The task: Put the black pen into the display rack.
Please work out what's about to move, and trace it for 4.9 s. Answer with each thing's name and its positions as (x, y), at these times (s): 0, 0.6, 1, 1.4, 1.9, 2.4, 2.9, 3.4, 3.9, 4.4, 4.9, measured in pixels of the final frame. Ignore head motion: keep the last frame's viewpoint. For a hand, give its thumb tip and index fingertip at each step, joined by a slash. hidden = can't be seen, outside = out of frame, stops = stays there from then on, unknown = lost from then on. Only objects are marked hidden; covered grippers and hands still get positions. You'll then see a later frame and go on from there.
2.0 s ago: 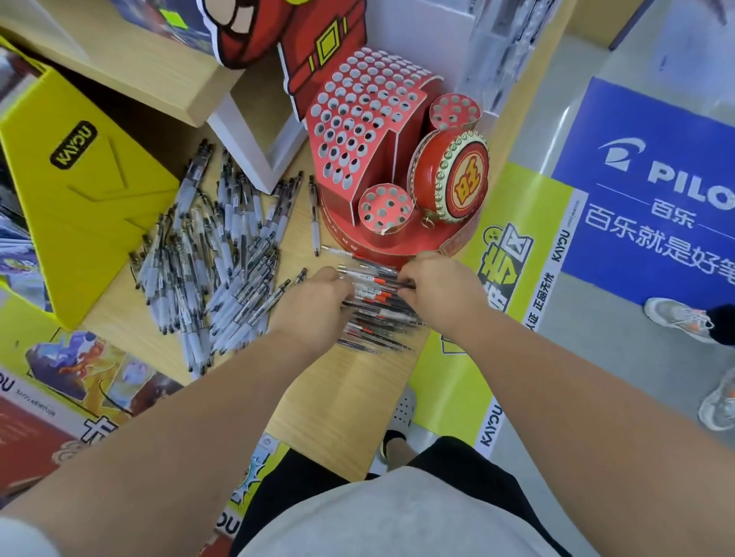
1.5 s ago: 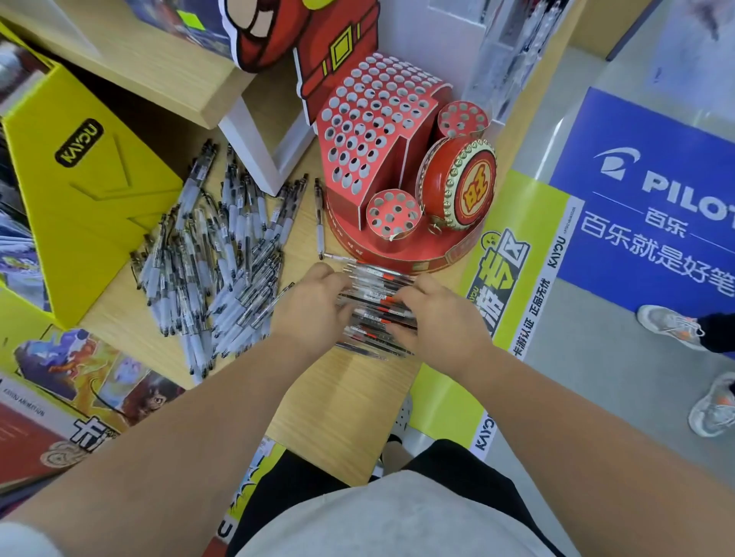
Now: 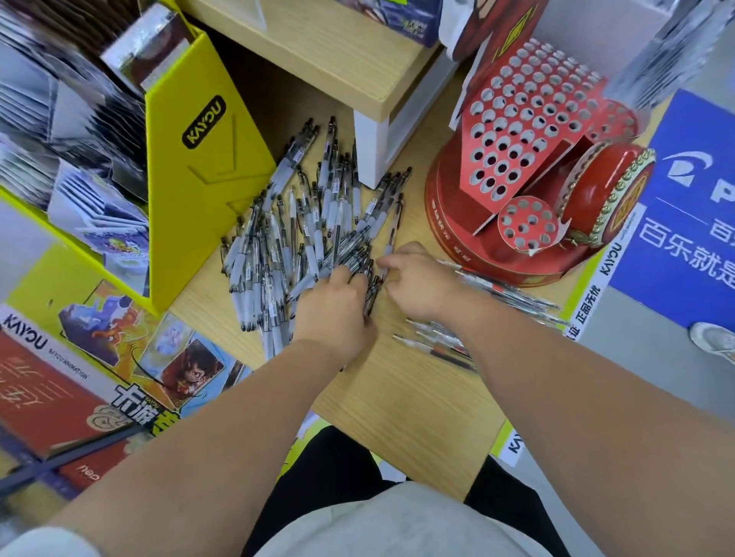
clear pen with red accent: hidden hidden hidden hidden (296, 197) (264, 234) (346, 283) (479, 325) hidden hidden hidden
slim black and silver pen: hidden hidden hidden hidden hidden hidden (423, 258) (506, 298) hidden hidden hidden
left hand: (366, 316)/(358, 288) (299, 319)/(284, 300) (277, 278)/(261, 254) (276, 231)/(274, 234) (294, 217)/(281, 228) (263, 265)/(265, 276) (339, 310)/(335, 321) (462, 328)/(458, 318) (467, 323)/(458, 315) (442, 322)/(433, 310) (260, 283)/(244, 254)
right hand: (392, 281)/(380, 264) (386, 286)/(378, 274) (354, 282)/(356, 261) (347, 261)/(350, 241) (328, 249)/(314, 241) (339, 243)/(326, 246) (439, 294)/(430, 272) (526, 308)/(513, 293) (528, 298)/(517, 289) (494, 309)/(489, 301) (324, 271)/(327, 267)

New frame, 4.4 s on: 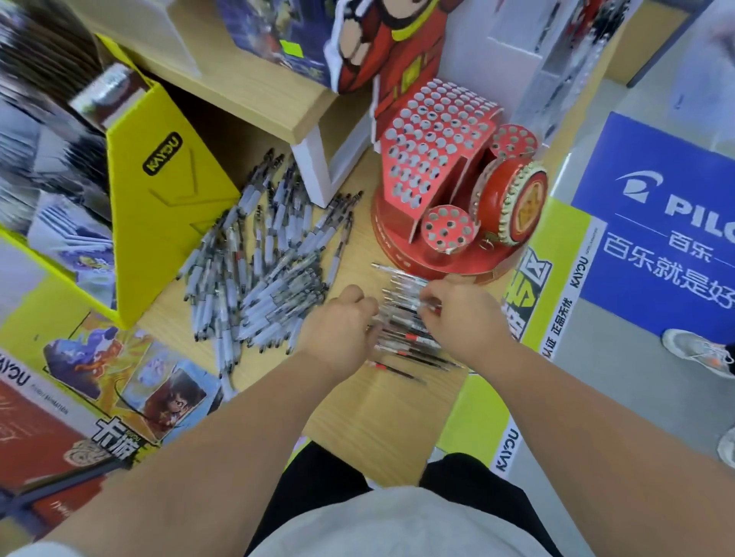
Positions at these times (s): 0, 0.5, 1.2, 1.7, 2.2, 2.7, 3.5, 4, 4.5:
slim black and silver pen: hidden hidden (231, 238) (217, 240) (296, 261) (405, 297) hidden hidden hidden
left hand: (377, 319)/(371, 309) (214, 293)/(201, 268) (219, 352)/(200, 300) (219, 332)/(175, 345) (219, 324)/(180, 333) (261, 293)/(227, 307) (270, 331)/(247, 312) (233, 367)/(201, 370) (223, 364)/(191, 361)
right hand: (423, 305)/(420, 298) (270, 278)/(275, 275) (243, 261)/(241, 265) (226, 268)/(232, 267) (308, 284)/(310, 281) (410, 310)/(411, 300) (365, 324)/(369, 311) (284, 328)/(313, 320) (277, 306)/(323, 304)

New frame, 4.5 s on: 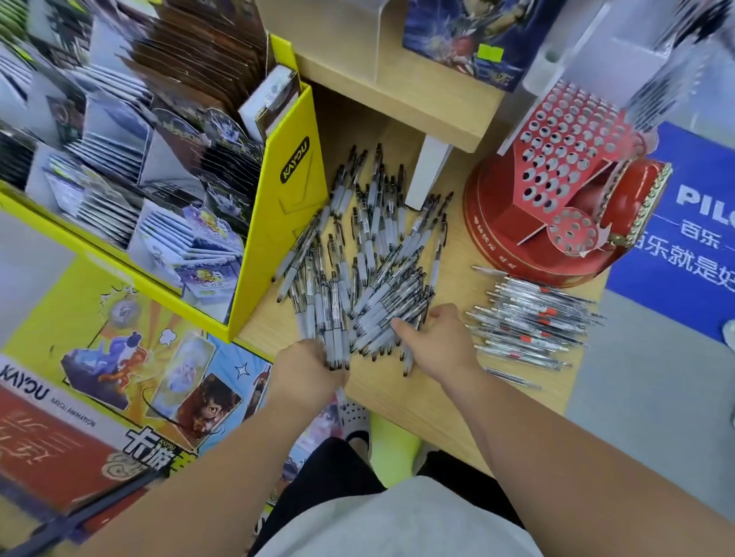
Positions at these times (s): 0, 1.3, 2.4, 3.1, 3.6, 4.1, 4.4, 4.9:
bundle of black pens with grey grips: hidden (393, 292) (350, 281) (340, 292) (344, 299) (336, 300) (339, 308) (401, 289)
left hand: (342, 375)/(318, 374) (390, 327)/(374, 291) (361, 295)/(360, 277) (349, 291)/(340, 283) (351, 304)/(335, 283) (346, 307)/(327, 287) (355, 306)/(342, 292) (420, 255)/(414, 268)
right hand: (399, 315)/(434, 309) (405, 316)/(415, 319) (399, 310)/(411, 320) (372, 309)/(401, 315) (380, 308)/(400, 316) (385, 313)/(402, 319) (392, 328)/(409, 330) (389, 296)/(422, 305)

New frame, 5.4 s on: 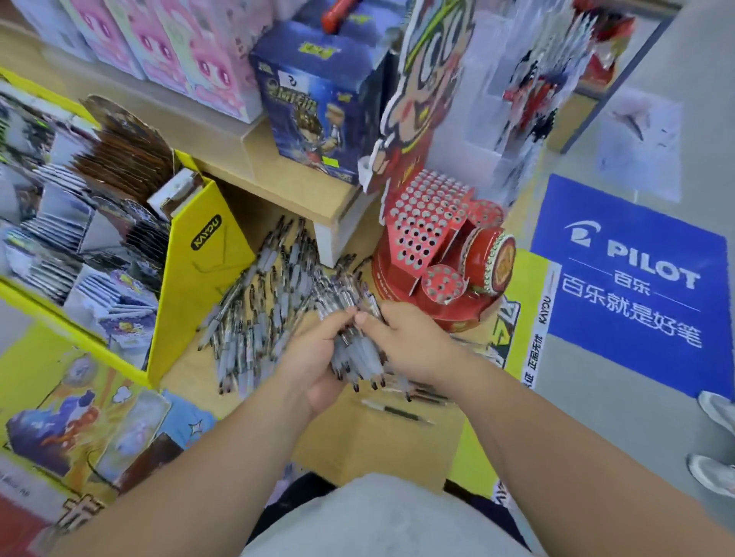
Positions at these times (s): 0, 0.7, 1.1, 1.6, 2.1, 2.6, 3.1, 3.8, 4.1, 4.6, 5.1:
bundle of black pens with grey grips: (350, 331) (444, 357) (421, 342) (447, 321) (458, 335) (448, 326) (438, 322) (461, 300) (473, 289) (434, 320) (439, 310)
black pen with grey grip: hidden (474, 326) (496, 309) (516, 241) (476, 234) (462, 248) (452, 254) stops
black pen with grey grip: hidden hidden hidden hidden hidden hidden hidden hidden (501, 291) (491, 223) (478, 229)
left hand: (356, 310)/(364, 315) (436, 325)/(461, 328) (428, 314)/(444, 319) (449, 297)/(456, 296) (451, 306)/(453, 305) (447, 300)/(449, 298) (439, 295)/(433, 295) (472, 273)/(460, 277) (492, 262)/(473, 260) (447, 295)/(433, 301) (447, 292)/(441, 292)
right hand: (356, 312)/(384, 336) (451, 331)/(485, 359) (483, 268)/(458, 291) (504, 226)/(510, 200) (471, 215)/(465, 222) (456, 241)/(458, 243) (451, 246)/(437, 244) (448, 253)/(432, 230) (463, 253)/(464, 255) (477, 188)/(476, 193) (470, 220)/(472, 215)

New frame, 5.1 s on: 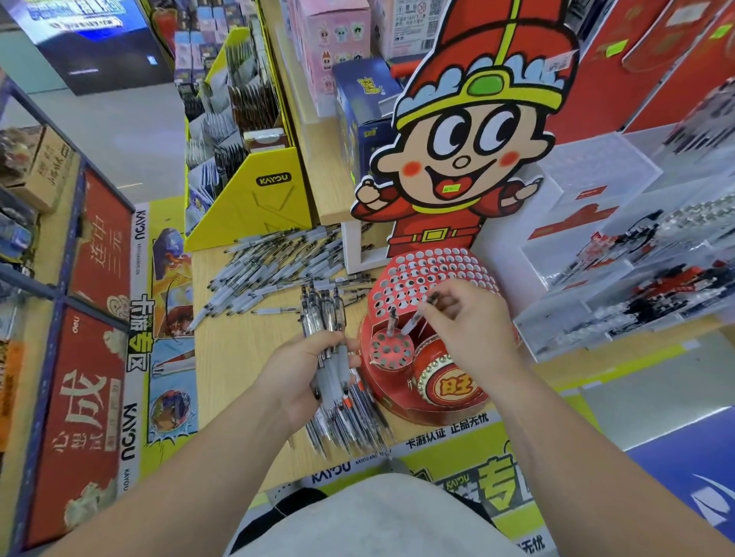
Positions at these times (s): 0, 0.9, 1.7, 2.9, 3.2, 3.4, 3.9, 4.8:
bundle of black pens with grey grips: (327, 345) (324, 343) (337, 347) (319, 345) (322, 345) (330, 349) (359, 348) (349, 368)
black pen with grey grip: (418, 315) (406, 320) stops
black pen with grey grip: hidden hidden (357, 341) (416, 328) (411, 332) (409, 329) hidden hidden
black pen with grey grip: hidden hidden hidden hidden hidden hidden (377, 336) (374, 356)
left hand: (345, 337)/(349, 337) (343, 335)/(349, 335) (356, 345)/(365, 349) (340, 334)/(348, 328) (342, 335)/(350, 328) (353, 341)/(366, 335) (386, 349)/(388, 349) (375, 368)/(378, 369)
right hand: (422, 303)/(427, 301) (401, 309)/(411, 309) (396, 285)/(394, 288) (422, 319)/(424, 320) (408, 329)/(415, 328) (408, 327)/(414, 327) (385, 304)/(393, 310) (385, 325)/(392, 331)

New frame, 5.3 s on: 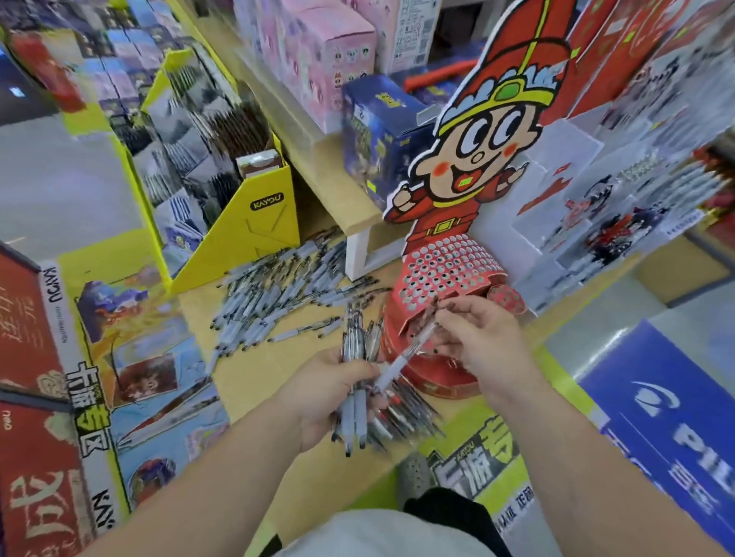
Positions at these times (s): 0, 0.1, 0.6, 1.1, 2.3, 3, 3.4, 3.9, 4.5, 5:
bundle of black pens with grey grips: (355, 379) (356, 383) (348, 359) (340, 355) (341, 346) (370, 350) (383, 361) (372, 357) (364, 363) (394, 347)
black pen with grey grip: (408, 354) (412, 353) (424, 320) (428, 316) (416, 302) hidden hidden hidden hidden hidden
black pen with grey grip: hidden hidden hidden hidden hidden (401, 338) (457, 326) (453, 319) (435, 327) hidden
left hand: (382, 368)/(383, 369) (385, 377)/(387, 376) (376, 352)/(373, 349) (358, 337)/(360, 341) (367, 331)/(364, 339) (402, 342)/(395, 339) (404, 345)/(403, 357) (395, 338)/(391, 341) (374, 349)/(386, 341) (426, 345)/(426, 341)
right hand: (436, 317)/(435, 311) (443, 316)/(439, 308) (452, 290)/(452, 283) (439, 308)/(434, 299) (404, 293)/(415, 291) (424, 301)/(421, 316) (483, 292)/(485, 304) (464, 309)/(457, 307) (434, 319)/(437, 328) (424, 318)/(427, 318)

